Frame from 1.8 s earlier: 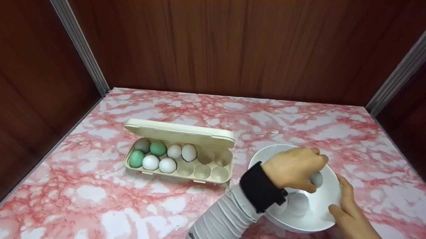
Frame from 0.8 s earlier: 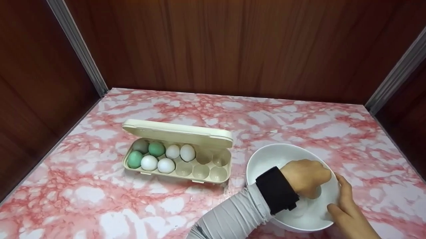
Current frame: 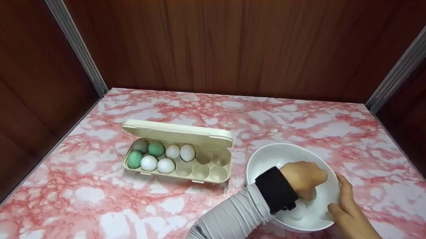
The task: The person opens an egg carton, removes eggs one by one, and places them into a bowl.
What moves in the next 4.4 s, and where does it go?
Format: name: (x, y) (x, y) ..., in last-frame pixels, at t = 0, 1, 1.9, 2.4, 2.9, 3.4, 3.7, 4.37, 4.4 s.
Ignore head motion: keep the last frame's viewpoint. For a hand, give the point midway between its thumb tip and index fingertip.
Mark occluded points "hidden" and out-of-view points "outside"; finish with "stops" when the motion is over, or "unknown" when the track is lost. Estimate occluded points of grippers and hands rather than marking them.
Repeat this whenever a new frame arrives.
gray-green egg: (311, 193) hidden (303, 187) stops
left hand: (314, 190) (316, 187) (309, 164) (280, 159) (237, 164) (216, 155) (203, 154) (194, 152) (194, 153)

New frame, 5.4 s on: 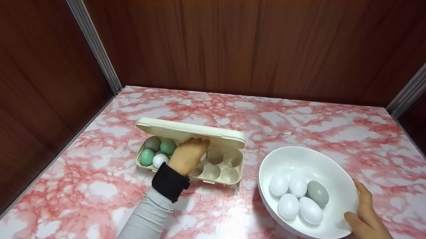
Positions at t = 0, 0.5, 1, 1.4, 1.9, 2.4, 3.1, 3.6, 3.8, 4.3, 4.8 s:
white egg: (202, 154) (200, 154) (199, 155) (199, 156) (204, 158) (209, 160) (216, 163) (219, 162) (223, 162) (231, 161) (234, 160)
left hand: (203, 150) (202, 148) (201, 151) (201, 154) (206, 157) (212, 159) (219, 162) (221, 161) (224, 160) (233, 157) (236, 156)

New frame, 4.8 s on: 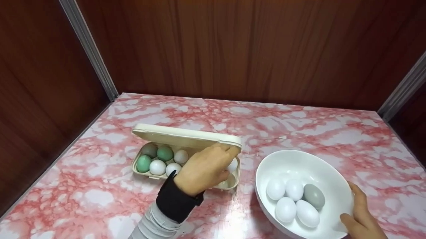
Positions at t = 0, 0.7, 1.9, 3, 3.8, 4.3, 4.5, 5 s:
white egg: (230, 164) (242, 160) (281, 164) (335, 201) (332, 216) (327, 216) (328, 216) (327, 211)
left hand: (232, 161) (244, 160) (282, 163) (336, 197) (334, 211) (331, 212) (331, 212) (332, 207)

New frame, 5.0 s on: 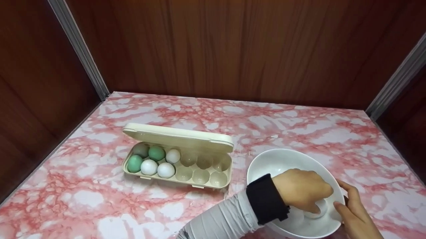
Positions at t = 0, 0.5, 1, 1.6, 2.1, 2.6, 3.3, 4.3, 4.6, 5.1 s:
left hand: (321, 204) (302, 175) (241, 168) (202, 168) (177, 166) (171, 170) (171, 168) stops

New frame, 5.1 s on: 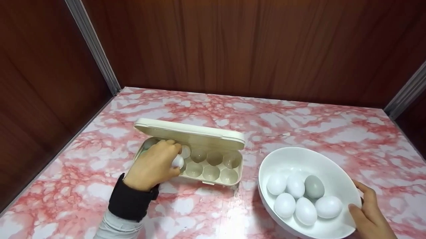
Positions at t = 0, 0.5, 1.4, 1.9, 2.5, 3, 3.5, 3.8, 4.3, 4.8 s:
white egg: (176, 161) (178, 162) (194, 163) (204, 162) (219, 162) (238, 164) (259, 166) (273, 169) (301, 181) (325, 195)
left hand: (180, 162) (181, 161) (197, 162) (205, 162) (221, 163) (241, 164) (263, 167) (274, 170) (302, 181) (322, 194)

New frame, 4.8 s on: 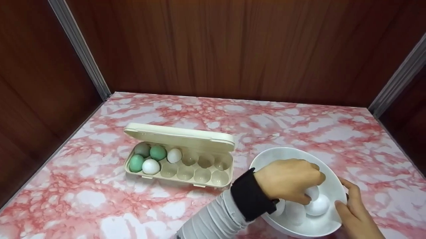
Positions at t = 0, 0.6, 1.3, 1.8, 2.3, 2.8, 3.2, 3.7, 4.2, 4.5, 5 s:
white egg: (311, 193) (307, 192) (302, 193) (296, 198) (295, 198) (292, 196) stops
left hand: (309, 192) (309, 191) (302, 191) (298, 195) (295, 194) (302, 187) (297, 174) (266, 161) (230, 159) (220, 159) (198, 156)

